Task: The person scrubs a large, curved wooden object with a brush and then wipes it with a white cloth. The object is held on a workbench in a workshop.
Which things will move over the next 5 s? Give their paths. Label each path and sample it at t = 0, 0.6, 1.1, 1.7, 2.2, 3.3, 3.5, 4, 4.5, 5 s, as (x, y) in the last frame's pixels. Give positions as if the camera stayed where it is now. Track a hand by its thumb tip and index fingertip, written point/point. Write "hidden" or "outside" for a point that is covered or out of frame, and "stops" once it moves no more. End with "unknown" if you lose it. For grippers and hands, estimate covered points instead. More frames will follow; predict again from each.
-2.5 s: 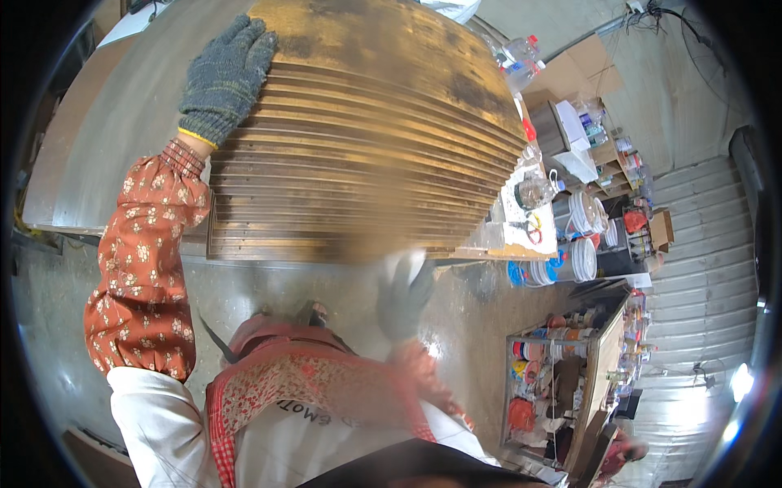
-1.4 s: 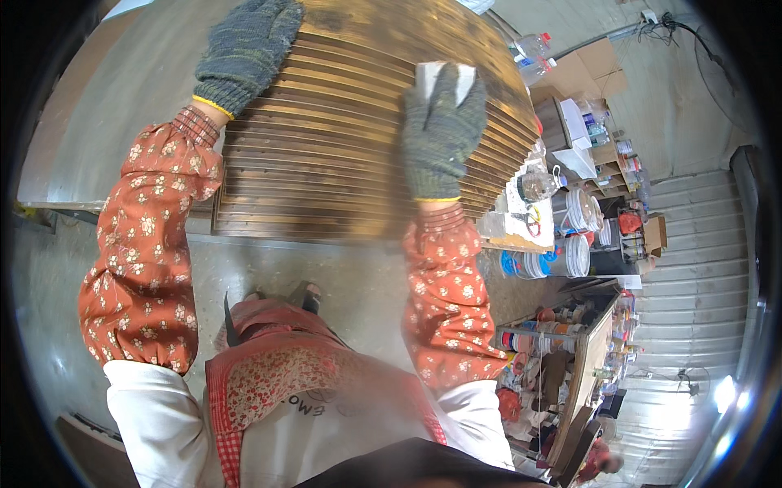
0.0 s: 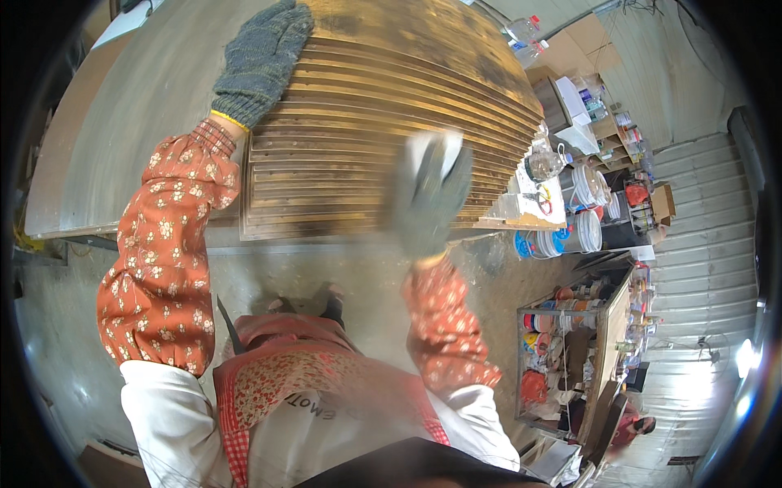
small white sanding pad: (433, 154) (330, 256) (380, 149) (402, 52) (316, 241) (330, 82) (291, 196) (342, 60) (306, 209) (284, 146)
left hand: (290, 34)/(302, 9) (293, 34)/(305, 12) (300, 35)/(310, 12) (288, 35)/(313, 21) (297, 32)/(321, 20) (302, 36)/(329, 19) (313, 18)/(336, 23) (304, 21)/(324, 4) (306, 29)/(328, 4) (275, 9)/(319, 13)
right hand: (400, 170)/(423, 137) (318, 260)/(317, 237) (352, 165)/(370, 137) (365, 73)/(399, 34) (303, 249)/(305, 240) (316, 125)/(329, 91) (279, 213)/(283, 189) (320, 95)/(333, 57) (311, 220)/(311, 194) (278, 178)/(274, 155)

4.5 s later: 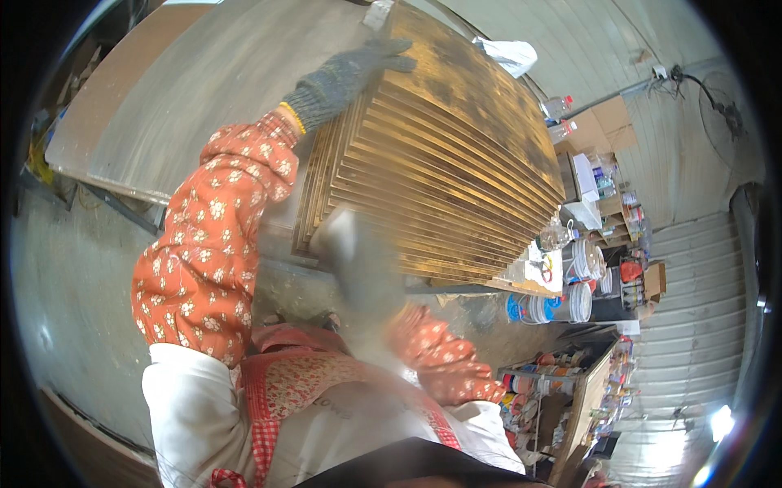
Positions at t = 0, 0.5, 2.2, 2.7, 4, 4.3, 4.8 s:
small white sanding pad: (336, 234) (338, 168) (549, 217) (515, 163) (487, 153) (557, 231) (560, 224)
left hand: (387, 60)/(409, 42) (367, 30)/(397, 48) (395, 48)/(375, 28) (380, 43)/(369, 25) (382, 59)/(386, 41) (369, 48)/(374, 32) (379, 46)/(379, 32)
right hand: (338, 246)/(345, 222) (323, 197)/(327, 173) (530, 209)/(541, 198) (497, 174)/(507, 157) (479, 165)/(492, 159) (547, 224)/(554, 220) (545, 210)/(558, 206)

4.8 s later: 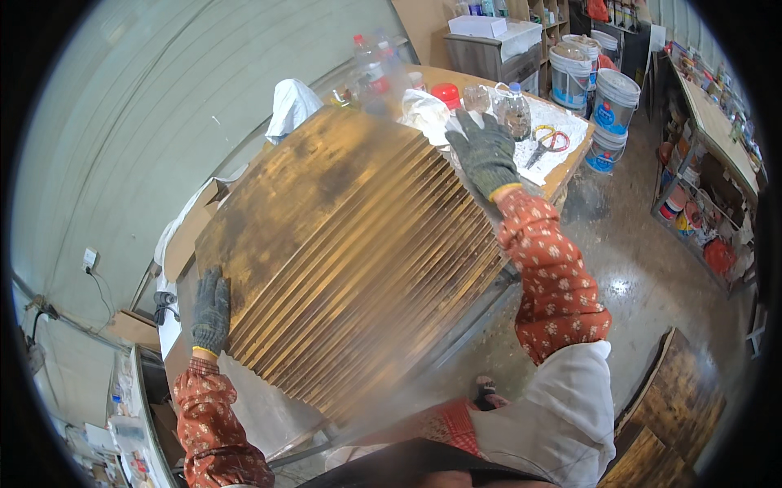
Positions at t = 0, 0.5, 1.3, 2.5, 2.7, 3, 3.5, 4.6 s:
small white sanding pad: (466, 127) (288, 282) (369, 232) (273, 331) (259, 343) (292, 317) (387, 227) (436, 169)
left hand: (222, 285)/(217, 271) (224, 291)/(217, 277) (236, 295)/(236, 276) (251, 282)/(251, 265) (249, 280)/(249, 259) (250, 280)/(250, 256) (246, 282)/(247, 259) (236, 290)/(237, 268)
right hand: (438, 147)/(443, 121) (301, 302)/(279, 286) (357, 256)/(357, 232) (293, 349)/(266, 343) (281, 356)/(260, 355) (308, 336)/(279, 333) (390, 259)/(372, 232) (420, 185)/(420, 164)

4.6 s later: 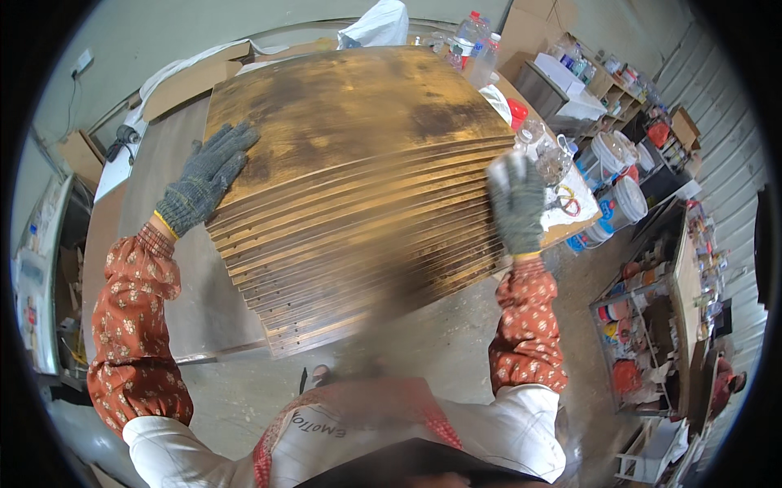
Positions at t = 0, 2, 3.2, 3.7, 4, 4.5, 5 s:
small white sanding pad: (508, 172) (405, 175) (519, 164) (241, 270) (365, 218) (250, 251) (472, 190)
left hand: (242, 160)/(251, 137) (222, 159)/(233, 137) (217, 177)/(222, 153) (231, 175)/(239, 153) (247, 176)/(253, 152) (223, 177)/(237, 155) (197, 176)/(196, 163)
right hand: (488, 175)/(497, 158) (390, 192)/(393, 178) (499, 167)/(526, 155) (252, 283)/(234, 263) (343, 236)/(348, 199) (266, 277)/(236, 264) (462, 212)/(455, 188)

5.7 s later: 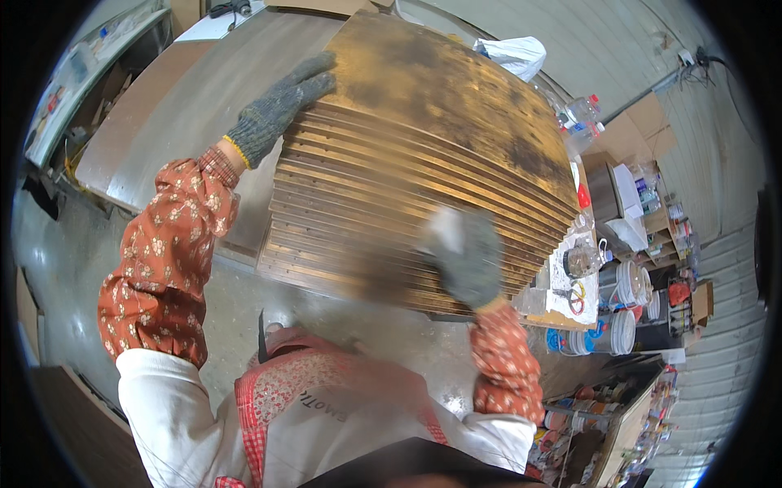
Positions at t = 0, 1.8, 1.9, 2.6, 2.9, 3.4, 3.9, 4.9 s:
small white sanding pad: (444, 229) (432, 239) (413, 234) (522, 288) (465, 249) (546, 291) (542, 276) (425, 254)
left hand: (328, 80)/(334, 65) (380, 133)/(365, 75) (378, 132)/(361, 71) (314, 120)/(293, 82) (301, 117)/(278, 96) (299, 121)/(283, 102) (294, 120)/(275, 98) (296, 146)/(310, 113)
right hand: (440, 255)/(434, 231) (441, 263)/(429, 240) (415, 249)/(397, 226) (497, 288)/(524, 272) (465, 259)/(485, 247) (536, 287)/(557, 284) (536, 277)/(545, 273) (412, 254)/(434, 244)

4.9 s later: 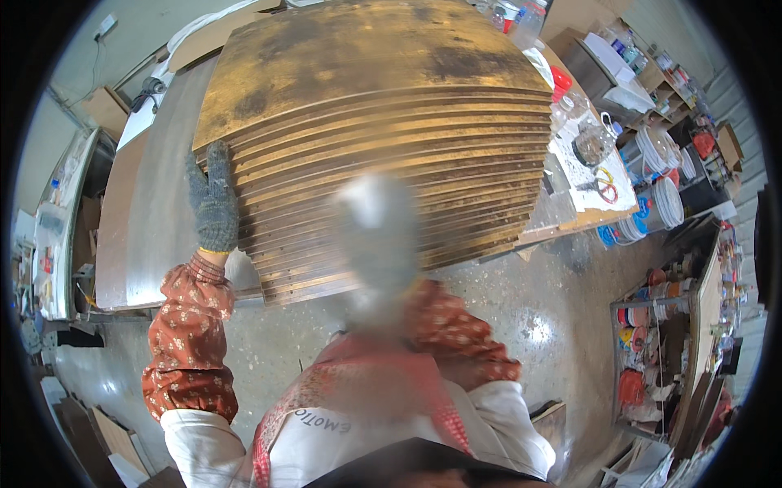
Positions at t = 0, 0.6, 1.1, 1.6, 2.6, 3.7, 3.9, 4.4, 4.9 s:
small white sanding pad: (362, 201) (410, 203) (388, 209) (302, 225) (485, 182) (466, 211) (413, 222) (432, 202) (557, 178)
left hand: (218, 172)/(212, 142) (235, 146)/(214, 134) (246, 120)/(240, 87) (254, 127)/(261, 105) (253, 125)/(264, 101) (283, 140)/(296, 113) (278, 143)/(292, 116) (245, 133)/(257, 110) (235, 128)/(242, 108)
right hand: (353, 208)/(362, 186) (406, 235)/(394, 210) (400, 245)/(374, 228) (298, 242)/(288, 222) (469, 200)/(477, 173) (418, 217)/(443, 188) (401, 236)/(414, 205) (438, 209)/(462, 186) (550, 174)/(573, 161)

